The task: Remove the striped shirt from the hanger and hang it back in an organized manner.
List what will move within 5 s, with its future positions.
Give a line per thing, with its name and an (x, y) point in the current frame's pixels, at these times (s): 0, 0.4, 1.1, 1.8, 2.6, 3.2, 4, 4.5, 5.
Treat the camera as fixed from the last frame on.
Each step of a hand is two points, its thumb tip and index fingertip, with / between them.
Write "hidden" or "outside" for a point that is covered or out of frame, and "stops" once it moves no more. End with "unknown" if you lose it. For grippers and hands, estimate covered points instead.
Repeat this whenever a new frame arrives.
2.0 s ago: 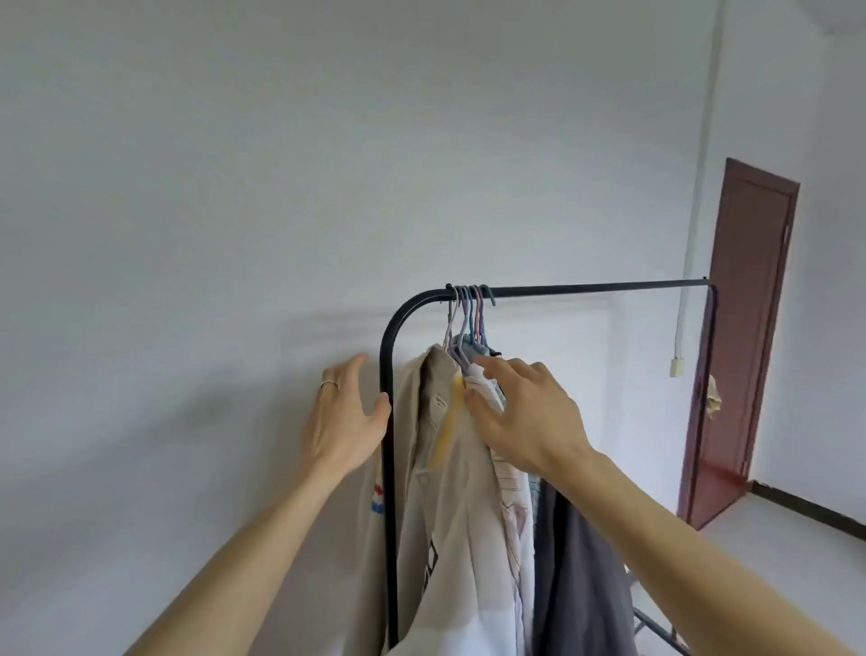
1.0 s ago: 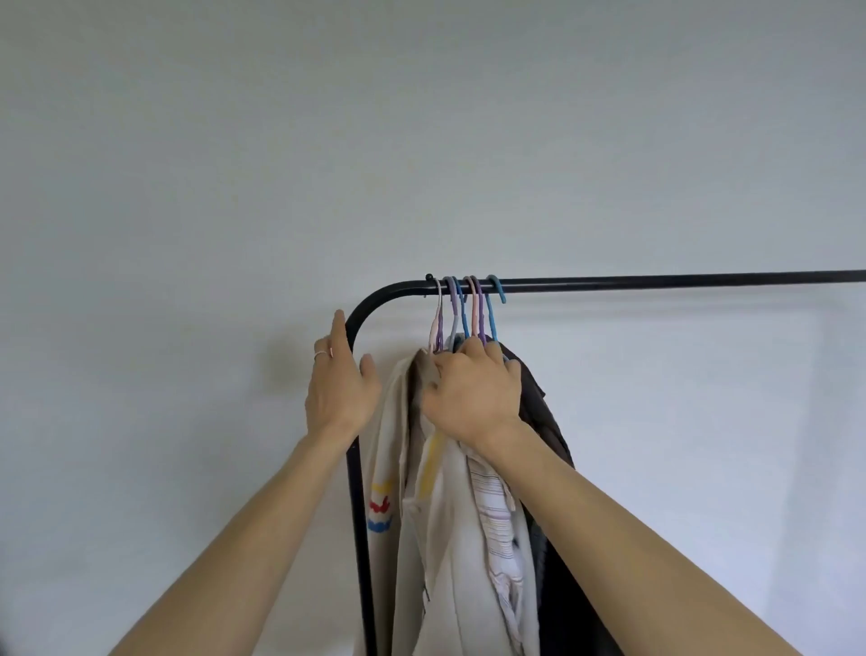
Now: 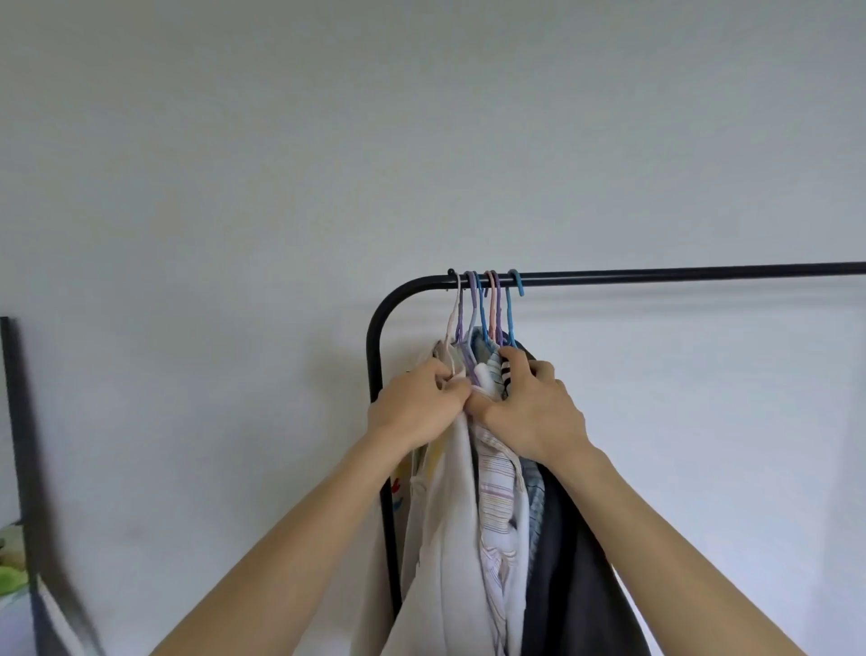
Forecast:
cream jacket with colorful lettering: (444, 534) (434, 538) (457, 545) (459, 535) (496, 540) (451, 555) (482, 562) outside outside
pale pink striped shirt: (498, 521) (493, 514) (514, 530) (567, 513) (615, 528) (538, 490) (579, 574) outside outside
white hoodie with bear print: (518, 568) (518, 568) (541, 582) (651, 590) (604, 518) stops
black jacket with striped collar: (545, 561) (545, 561) (567, 591) (687, 607) (764, 533) stops
charcoal black coat: (595, 582) (595, 582) (609, 624) (741, 633) (856, 621) stops
left hand: (461, 376)/(457, 383) (454, 395)/(453, 397) (472, 391)/(475, 377) (472, 385)/(472, 378) (485, 396)/(477, 374) (463, 401)/(456, 377) (479, 423)/(458, 359) (583, 631)/(601, 561) outside
right hand: (465, 389)/(499, 350) (474, 404)/(504, 352) (505, 389)/(503, 375) (633, 380)/(621, 372) (643, 398)/(644, 386) (572, 371)/(574, 373) (581, 466)/(583, 476) outside outside

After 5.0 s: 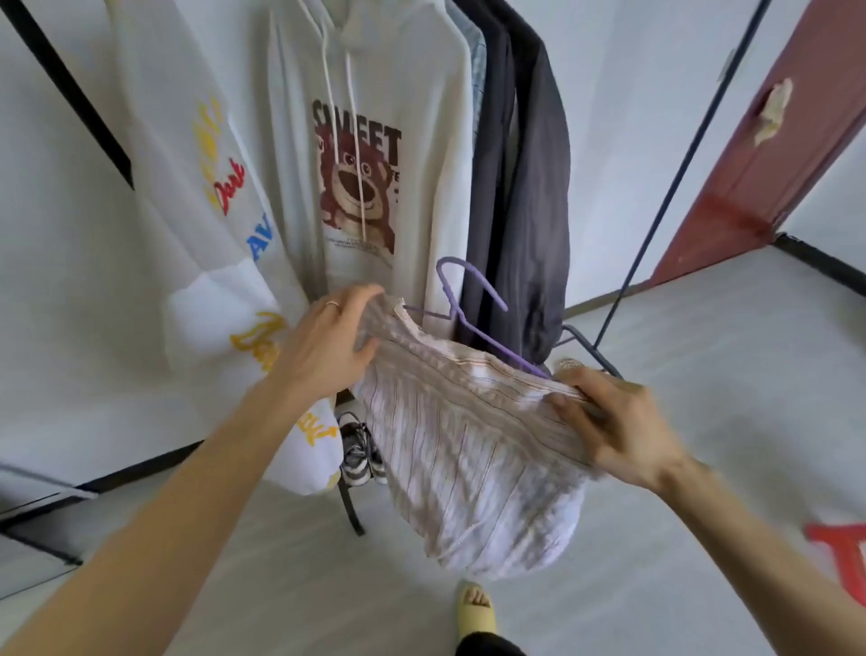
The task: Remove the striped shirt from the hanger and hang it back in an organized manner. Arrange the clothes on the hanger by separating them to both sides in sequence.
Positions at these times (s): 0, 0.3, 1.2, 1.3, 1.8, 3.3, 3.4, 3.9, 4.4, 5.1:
cream jacket with colorful lettering: (223, 237) (223, 237) (223, 237) (223, 237) (223, 237) (210, 177) (208, 166) (223, 189) (220, 200) (231, 205)
pale pink striped shirt: (474, 446) (471, 470) (408, 587) (423, 585) (445, 447) (322, 120) (313, 123) (292, 132) (307, 164) (314, 165)
left hand: (377, 339)/(377, 294) (374, 381)/(343, 396) (425, 523)/(426, 526) (401, 509)/(405, 505) (336, 332)/(318, 332) (161, 31)/(147, 28) (171, 29)/(157, 26) (173, 41)/(169, 24) (172, 50)/outside (180, 59)/outside
right hand: (558, 395)/(551, 387) (565, 394)/(559, 377) (428, 474)/(429, 482) (439, 474)/(441, 487) (518, 341)/(523, 355) outside outside (258, 7)/(283, 46) (267, 31)/(286, 33) (286, 41)/(289, 39)

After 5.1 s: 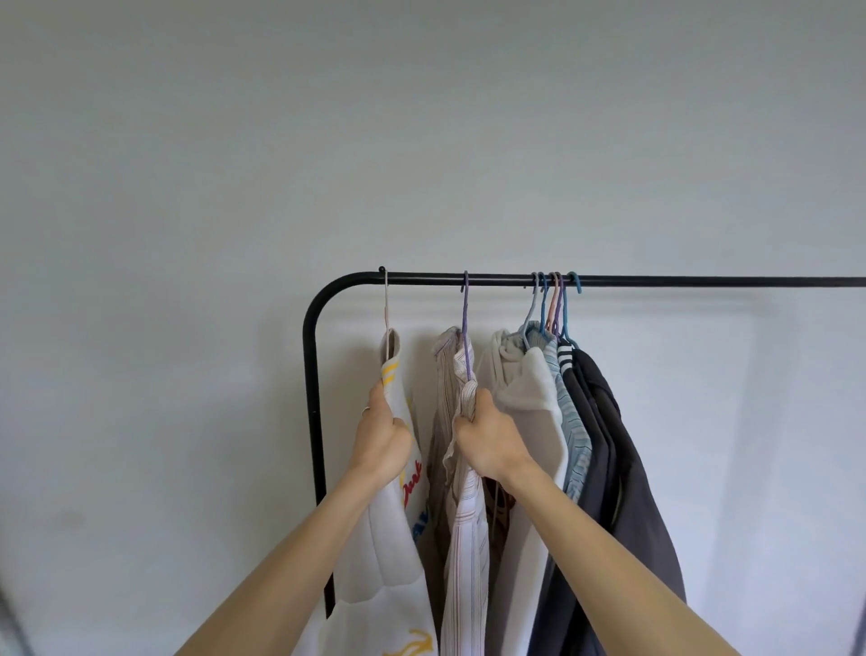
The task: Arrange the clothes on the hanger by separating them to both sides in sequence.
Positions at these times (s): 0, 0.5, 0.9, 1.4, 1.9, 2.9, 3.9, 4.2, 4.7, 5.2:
cream jacket with colorful lettering: (383, 534) (379, 533) (390, 456) stops
pale pink striped shirt: (461, 514) (459, 513) (468, 504) (464, 501) (477, 497) (486, 493) (473, 509) (483, 509) (474, 508) (469, 510)
white hoodie with bear print: (521, 534) (521, 534) (526, 497) (527, 485) (562, 480) (578, 479) (550, 504) (558, 504) (544, 502) (536, 503)
left hand: (390, 421)/(386, 374) (398, 413)/(382, 362) (481, 396)/(463, 338) (468, 405)/(468, 360) (469, 407)/(465, 354) (477, 409)/(469, 350) (468, 421)/(459, 359) (476, 421)/(463, 357) (473, 419)/(457, 357) (482, 403)/(451, 349)
right hand: (465, 420)/(467, 414) (447, 408)/(468, 402) (540, 396)/(560, 380) (528, 403)/(547, 394) (604, 403)/(590, 381) (575, 388)/(566, 369) (537, 419)/(534, 400) (537, 421)/(539, 407) (545, 424)/(538, 407) (524, 418)/(532, 397)

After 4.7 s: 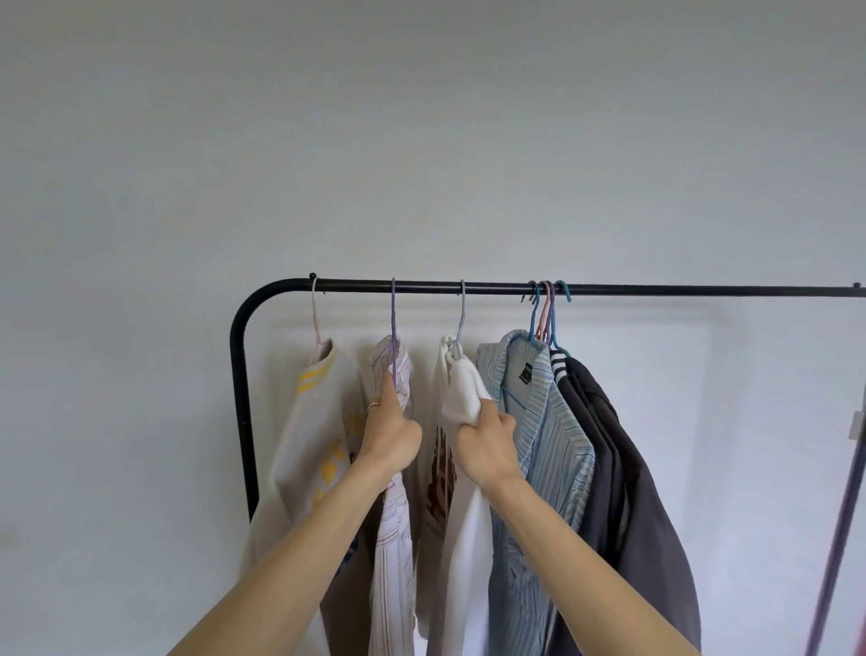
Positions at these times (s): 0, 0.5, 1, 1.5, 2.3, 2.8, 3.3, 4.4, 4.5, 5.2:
pale pink striped shirt: (392, 521) (386, 522) (397, 452) stops
white hoodie with bear print: (457, 514) (446, 515) (484, 499) (491, 474) (483, 511) (504, 506) (504, 501) (480, 504) (483, 511) (490, 509)
blue striped shirt: (541, 473) (541, 473) (541, 473) (595, 458) (594, 481) (630, 485) (683, 491) (552, 484) (553, 485) (581, 490)
black jacket with striped collar: (599, 480) (599, 480) (599, 480) (599, 480) (599, 480) (744, 515) (759, 536) (606, 520) stops
charcoal black coat: (652, 534) (652, 534) (652, 534) (652, 534) (652, 534) (800, 472) (803, 479) (658, 465) stops
left hand: (399, 428)/(389, 365) (407, 412)/(381, 357) (503, 409)/(458, 354) (487, 416)/(488, 395) (479, 407)/(483, 382) (482, 409)/(493, 394) (490, 396)/(498, 372) (479, 409)/(492, 386) (481, 410)/(493, 385) (487, 410)/(475, 378)
right hand: (470, 433)/(467, 415) (447, 427)/(461, 406) (567, 412)/(573, 404) (577, 421)/(581, 405) (560, 382)/(566, 407) (612, 378)/(626, 398) (649, 379)/(664, 399) (537, 399)/(541, 411) (540, 405)/(541, 411) (559, 414)/(547, 415)

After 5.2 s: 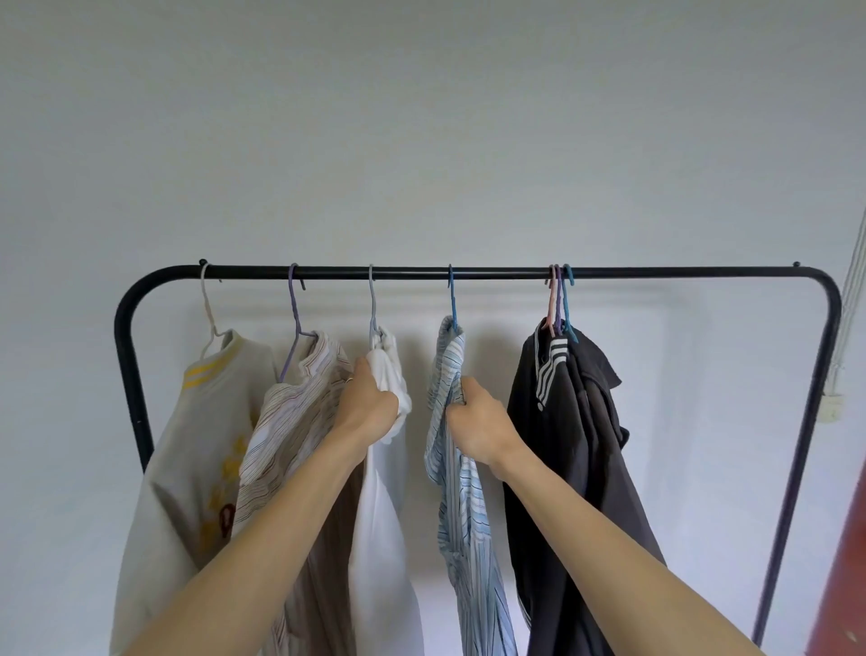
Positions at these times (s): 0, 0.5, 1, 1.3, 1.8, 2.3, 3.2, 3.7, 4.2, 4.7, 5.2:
white hoodie with bear print: (380, 514) (361, 515) (395, 448) stops
blue striped shirt: (463, 494) (434, 494) (439, 491) (466, 492) (469, 489) (450, 490) (457, 493) (454, 486) (444, 429) stops
black jacket with striped collar: (548, 467) (548, 467) (518, 501) (542, 487) (559, 484) (521, 483) (527, 491) (542, 488) (518, 478) (526, 483) (565, 484)
black and white jacket: hidden hidden hidden (606, 523) (606, 523) (606, 523) (606, 523) (606, 523) (590, 490) (596, 471) (650, 468)
charcoal black coat: (609, 487) (609, 487) (609, 487) (609, 487) (609, 487) (609, 487) (609, 487) (609, 487) (659, 513) (690, 511) (793, 520)
left hand: (386, 406)/(381, 371) (379, 410)/(376, 373) (423, 368)/(388, 307) (475, 393)/(440, 334) (456, 402)/(461, 356) (460, 398)/(452, 346) (458, 405)/(457, 347) (466, 397)/(443, 341) (561, 393)/(538, 350) (542, 391)/(543, 357) (558, 400)/(549, 347)
right hand: (460, 409)/(451, 410) (455, 413)/(443, 411) (497, 377)/(509, 376) (580, 399)/(587, 393) (580, 397)/(587, 393) (544, 387)/(550, 392) (547, 407)/(550, 389) (547, 392)/(559, 397) (592, 389)/(583, 369) (600, 387)/(603, 396) (678, 381)/(684, 398)

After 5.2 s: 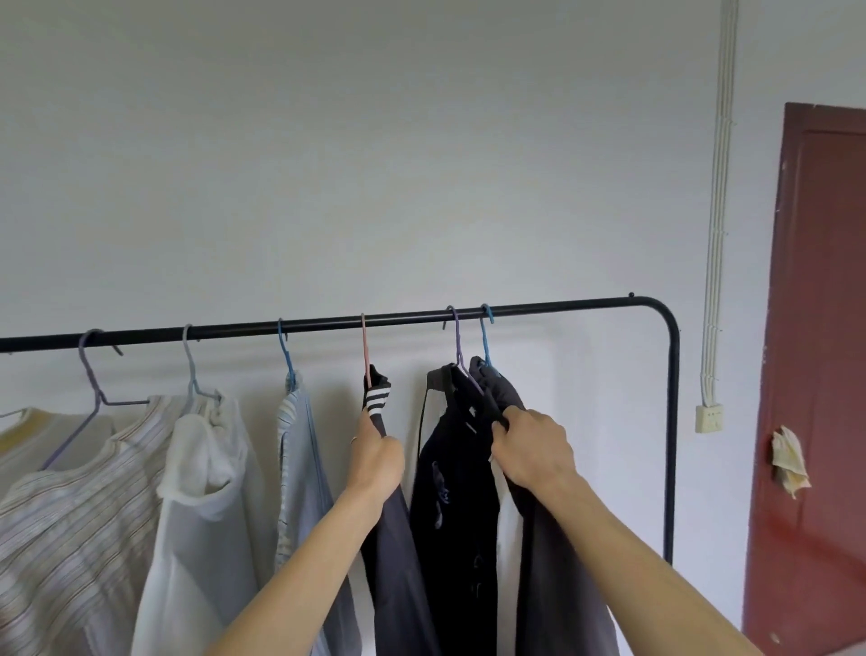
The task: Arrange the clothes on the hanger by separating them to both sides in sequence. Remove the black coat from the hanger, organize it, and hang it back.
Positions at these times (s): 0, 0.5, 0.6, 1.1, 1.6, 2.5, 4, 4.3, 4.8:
black jacket with striped collar: (392, 541) (402, 543) (398, 545) (368, 552) (380, 561) (383, 552) (406, 525) stops
black and white jacket: (467, 514) (488, 516) (488, 525) (470, 533) (460, 536) (465, 534) (477, 532) (484, 543) (507, 540)
charcoal black coat: (558, 561) (554, 589) (539, 590) (548, 500) (548, 500) (548, 500) (576, 524) (606, 587) outside
left hand: (379, 451)/(379, 395) (377, 450)/(380, 402) (378, 449)/(381, 402) (359, 450)/(376, 422) (373, 441)/(374, 395) (374, 444)/(382, 406) (485, 439)/(469, 392) (500, 449)/(471, 391) (600, 528)/(597, 458)
right hand: (500, 419)/(508, 436) (512, 454)/(509, 449) (500, 463)/(499, 453) (468, 435)/(478, 447) (466, 438)/(467, 437) (458, 444)/(460, 435) (560, 426)/(564, 429) (596, 489)/(605, 507) (754, 617)/(771, 639)

